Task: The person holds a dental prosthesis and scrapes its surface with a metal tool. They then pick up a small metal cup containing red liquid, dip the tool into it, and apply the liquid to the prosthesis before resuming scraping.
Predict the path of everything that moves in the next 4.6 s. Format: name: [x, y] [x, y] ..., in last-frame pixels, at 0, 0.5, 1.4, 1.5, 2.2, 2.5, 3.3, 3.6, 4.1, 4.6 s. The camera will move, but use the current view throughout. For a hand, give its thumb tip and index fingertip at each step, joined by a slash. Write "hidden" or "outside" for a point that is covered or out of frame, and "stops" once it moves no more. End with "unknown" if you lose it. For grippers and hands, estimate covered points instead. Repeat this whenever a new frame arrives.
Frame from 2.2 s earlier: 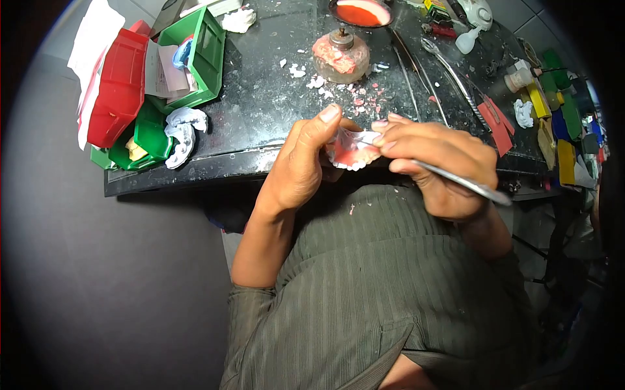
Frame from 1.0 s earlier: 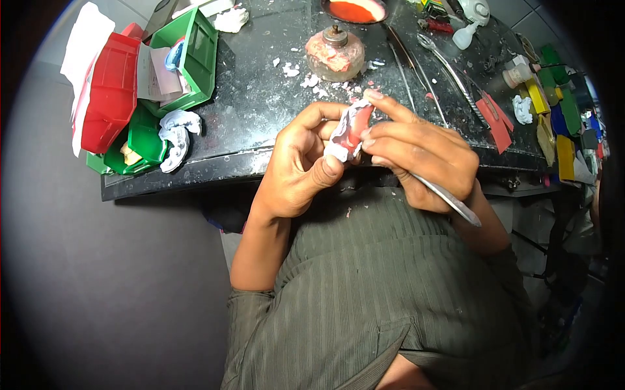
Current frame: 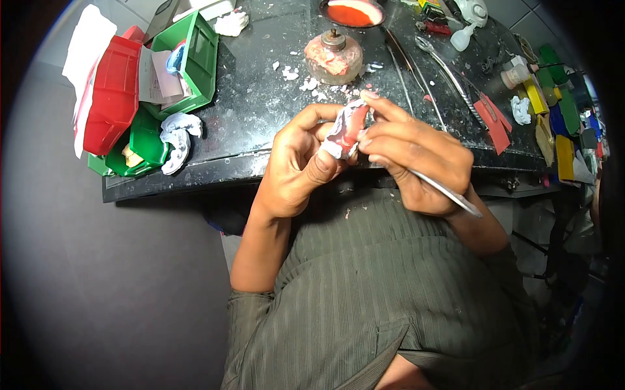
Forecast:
pink and white dental prosthesis: [347, 130] [336, 118] [333, 104] [329, 109] [347, 125] stops
flat-handled metal scalpel: [425, 179] [470, 110] [452, 80] stops
thin metal wax carver: [431, 98] [431, 98] [431, 98] [431, 98] [483, 69] [452, 143] [440, 153] [435, 155] [441, 151] [434, 151]
left hand: [331, 160]/[349, 112] [315, 157]/[340, 103] [276, 94]/[340, 79] [275, 98]/[339, 82] [364, 185]/[337, 86] [371, 189]/[340, 86] [378, 187]/[349, 87] [379, 186]/[345, 88] [379, 182]/[349, 87] [382, 176]/[348, 87]
right hand: [373, 157]/[369, 144] [457, 109]/[444, 102] [462, 99]/[479, 110] [454, 96]/[469, 104] [459, 90]/[460, 82] [403, 134]/[401, 118] [376, 139]/[376, 126] [376, 140]/[372, 129] [382, 137]/[373, 128] [380, 131]/[371, 127]

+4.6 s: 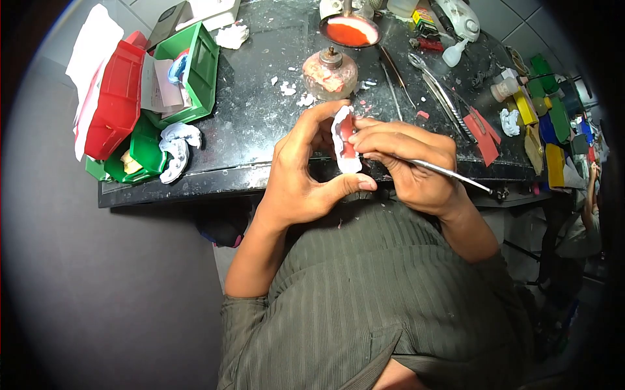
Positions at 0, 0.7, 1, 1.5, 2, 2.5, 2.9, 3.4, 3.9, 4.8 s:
pink and white dental prosthesis: [346, 139] [343, 137] [344, 135] [336, 131] [333, 127] [332, 117] [332, 119] [334, 119] [335, 119] [340, 138]
thin metal wax carver: [424, 165] [429, 154] [433, 145] [417, 141] [426, 119] stops
left hand: [374, 189]/[344, 104] [368, 186]/[340, 101] [366, 183]/[338, 100] [345, 171]/[328, 96] [350, 167]/[317, 92] [347, 151]/[310, 85] [339, 150]/[305, 85] [350, 154]/[312, 87] [347, 155]/[313, 88] [321, 165]/[334, 111]
right hand: [373, 146]/[365, 142] [375, 149]/[367, 142] [383, 148]/[377, 146] [430, 140]/[450, 146] [554, 318]/[557, 312] unknown

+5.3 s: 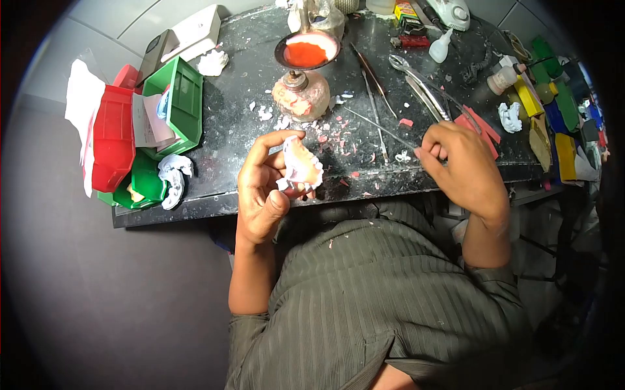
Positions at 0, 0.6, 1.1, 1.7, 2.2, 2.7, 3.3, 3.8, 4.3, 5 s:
pink and white dental prosthesis: [301, 166] [305, 161] [298, 162] [299, 172] [295, 190] [307, 167] [311, 160] [282, 198] [286, 201] [284, 196]
flat-handled metal scalpel: [424, 99] [424, 99] [444, 109] [450, 126] [395, 185] [383, 197] [350, 212] [375, 192] [373, 198] [376, 214]
left hand: [281, 200]/[293, 129] [336, 199]/[283, 142] [330, 206]/[270, 132] [306, 216]/[282, 130] [254, 185]/[312, 162] [309, 195]/[297, 128] [337, 201]/[293, 145] [235, 167]/[313, 171] [242, 170]/[315, 180] [245, 154]/[319, 177]
right hand: [424, 155]/[433, 154] [456, 137]/[459, 134] [467, 126]/[468, 121] [408, 145]/[410, 132] [350, 179]/[344, 167] [343, 168]/[341, 155] [329, 195]/[325, 176] [332, 196]/[328, 180] [335, 200]/[332, 183] [340, 204]/[336, 184]

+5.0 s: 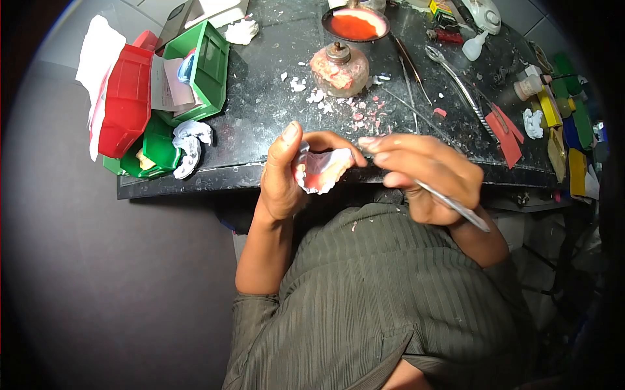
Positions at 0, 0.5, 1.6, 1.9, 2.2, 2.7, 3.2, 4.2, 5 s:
pink and white dental prosthesis: [321, 169] [352, 159] [344, 141] [337, 142] [335, 147] [336, 148] [336, 145] [318, 128] [317, 121]
flat-handled metal scalpel: [432, 192] [454, 159] [402, 214] [394, 203] [397, 206] [400, 200] [401, 193] [443, 169] [439, 147]
left hand: [286, 117]/[358, 154] [341, 184]/[351, 118] [380, 191]/[323, 145] [377, 189]/[319, 149] [378, 194]/[316, 151] [378, 193]/[318, 151] [378, 187]/[318, 150] [351, 158]/[285, 109] [360, 159]/[305, 97]
right hand: [386, 181]/[382, 160] [418, 141]/[409, 128] [364, 181]/[356, 160] [360, 187]/[351, 167] [362, 182]/[350, 171] [363, 180]/[351, 171] [364, 176]/[352, 168] [408, 153]/[396, 135] [410, 146]/[391, 150]

